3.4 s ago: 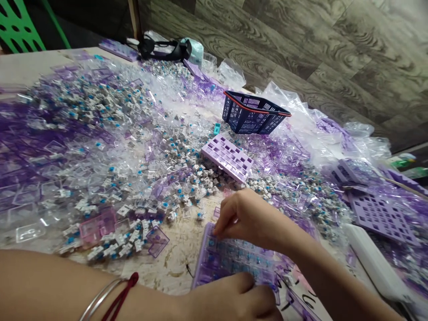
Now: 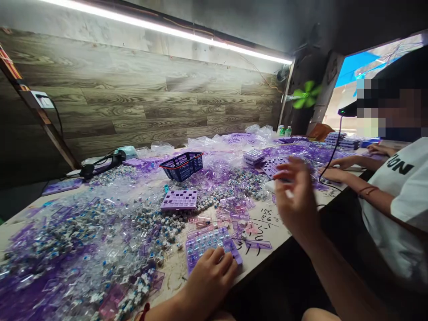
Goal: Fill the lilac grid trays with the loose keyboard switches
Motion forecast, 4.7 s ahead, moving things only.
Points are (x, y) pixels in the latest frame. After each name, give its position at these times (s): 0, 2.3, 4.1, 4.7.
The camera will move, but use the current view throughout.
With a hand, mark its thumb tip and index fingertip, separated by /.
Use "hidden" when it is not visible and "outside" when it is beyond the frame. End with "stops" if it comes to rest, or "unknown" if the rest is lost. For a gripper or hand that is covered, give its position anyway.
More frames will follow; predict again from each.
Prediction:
left hand: (233, 268)/(234, 266) (241, 310)/(250, 283) unknown
right hand: (268, 186)/(272, 165) (164, 268)/(148, 269) (208, 197)/(206, 189) (236, 199)/(236, 192)

